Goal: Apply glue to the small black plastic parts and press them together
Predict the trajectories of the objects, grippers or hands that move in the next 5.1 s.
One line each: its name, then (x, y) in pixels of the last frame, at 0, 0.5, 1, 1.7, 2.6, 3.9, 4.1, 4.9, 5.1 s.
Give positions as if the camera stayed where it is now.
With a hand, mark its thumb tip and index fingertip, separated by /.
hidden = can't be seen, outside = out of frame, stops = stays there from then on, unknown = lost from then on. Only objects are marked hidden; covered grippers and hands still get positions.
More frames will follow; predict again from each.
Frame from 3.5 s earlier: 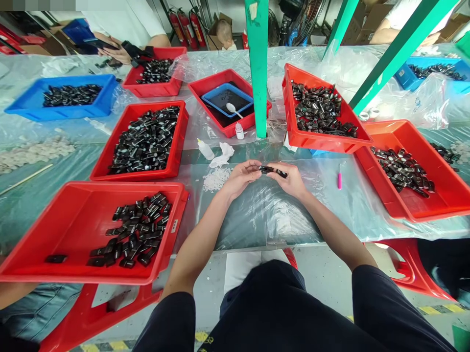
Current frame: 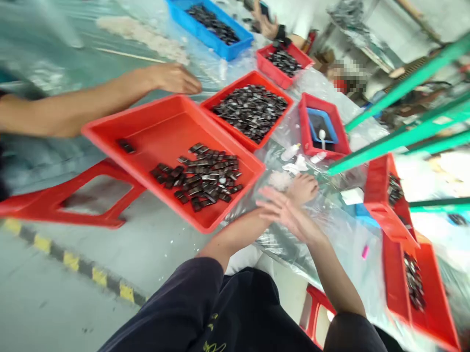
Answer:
handful of black plastic parts: hidden hidden hidden hidden (330, 219) (345, 235) stops
handful of black plastic parts: hidden hidden hidden hidden hidden hidden hidden (386, 201) (398, 199)
right hand: (284, 196)/(264, 185) (403, 193)/(408, 189) (371, 173)/(380, 171) unknown

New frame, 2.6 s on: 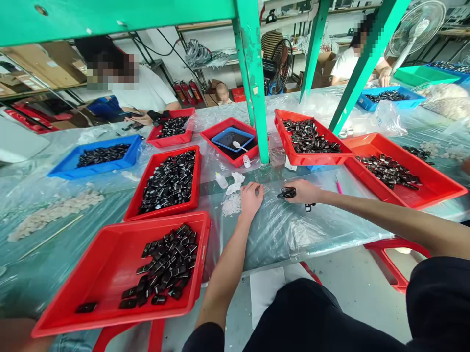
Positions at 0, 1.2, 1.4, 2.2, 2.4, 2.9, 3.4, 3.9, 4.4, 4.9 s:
handful of black plastic parts: (289, 194) (308, 194) (308, 194) (308, 194) (308, 194) (308, 194) hidden hidden hidden hidden
handful of black plastic parts: hidden hidden hidden (316, 141) (319, 133) (324, 137) (310, 188) hidden hidden hidden
left hand: (261, 185)/(262, 189) (263, 186)/(265, 190) (262, 186)/(264, 190) (264, 186)/(265, 191) (264, 186)/(265, 191) (263, 186)/(265, 191) (262, 185)/(264, 188) (252, 178)/(251, 177) (253, 180)/(254, 179) (231, 178)/(233, 177)
right hand: (287, 197)/(286, 195) (300, 148)/(310, 138) (299, 150)/(309, 139) (310, 148)/(314, 140) (315, 139)/(317, 129) (310, 142)/(311, 134) (307, 192)/(304, 181) (296, 193)/(297, 188) (289, 191)/(288, 193) (265, 195)/(268, 199)

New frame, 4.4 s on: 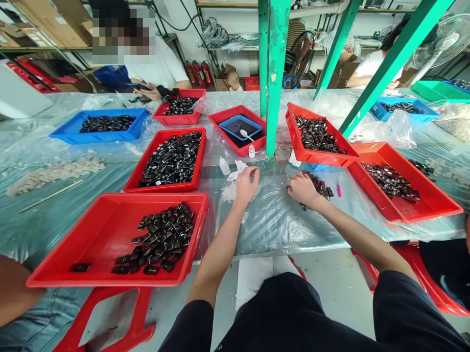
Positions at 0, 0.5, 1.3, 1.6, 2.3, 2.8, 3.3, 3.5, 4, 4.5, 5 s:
white glue bottle with needle tip: (224, 166) (224, 166) (223, 164) (243, 160) (249, 164) stops
small black plastic part: hidden (272, 188) (274, 191) (274, 191) (277, 169) (273, 172) stops
left hand: (257, 171)/(258, 170) (236, 165)/(238, 164) (229, 167)/(222, 164) (248, 164)/(242, 160) (244, 159)/(247, 165) (242, 157)/(247, 169) (248, 159)/(248, 166) stops
right hand: (290, 187)/(289, 189) (266, 187)/(268, 192) (269, 191)/(275, 197) (267, 189)/(274, 197) (278, 171)/(277, 169) (276, 172)/(273, 173) (276, 173)/(273, 173) (276, 174)/(273, 174) stops

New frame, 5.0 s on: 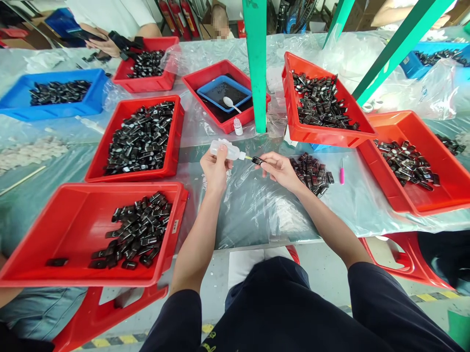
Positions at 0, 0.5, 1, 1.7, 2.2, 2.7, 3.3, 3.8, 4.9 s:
small black plastic part: (258, 160) (262, 161) (258, 159) (258, 160) (258, 160) (258, 159) (258, 158) (260, 157) (249, 190)
left hand: (224, 143)/(229, 154) (224, 142)/(229, 151) (223, 138)/(230, 152) (224, 138)/(229, 153) (224, 139)/(229, 154) (224, 140)/(231, 155) (224, 140)/(231, 154) (219, 139)/(227, 151) (216, 137)/(225, 149)
right hand: (260, 164)/(260, 161) (265, 157)/(258, 158) (262, 162)/(259, 158) (262, 162)/(258, 159) (261, 163)/(259, 159) (261, 161)/(259, 158) (262, 160)/(261, 158) (263, 158)/(262, 157) (289, 169)/(289, 166)

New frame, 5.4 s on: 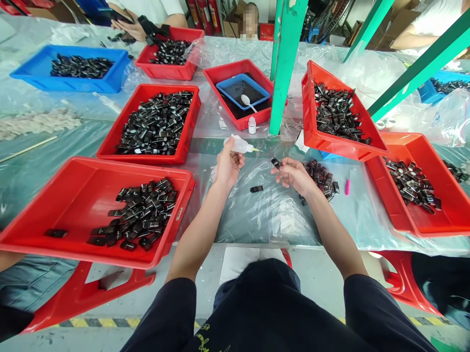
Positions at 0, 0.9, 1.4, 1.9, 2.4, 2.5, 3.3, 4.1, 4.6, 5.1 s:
small black plastic part: (276, 163) (279, 173) (280, 172) (281, 170) (282, 168) (276, 165) (272, 163) stops
left hand: (233, 133)/(239, 145) (234, 133)/(240, 146) (235, 133)/(240, 146) (236, 134)/(241, 147) (236, 135)/(241, 148) (236, 135)/(241, 148) (243, 137)/(245, 152) stops
right hand: (276, 168)/(283, 166) (273, 166)/(274, 170) (278, 165)/(278, 174) (275, 164)/(280, 177) (279, 161)/(278, 166) (275, 161)/(274, 163) (273, 164)/(269, 163) stops

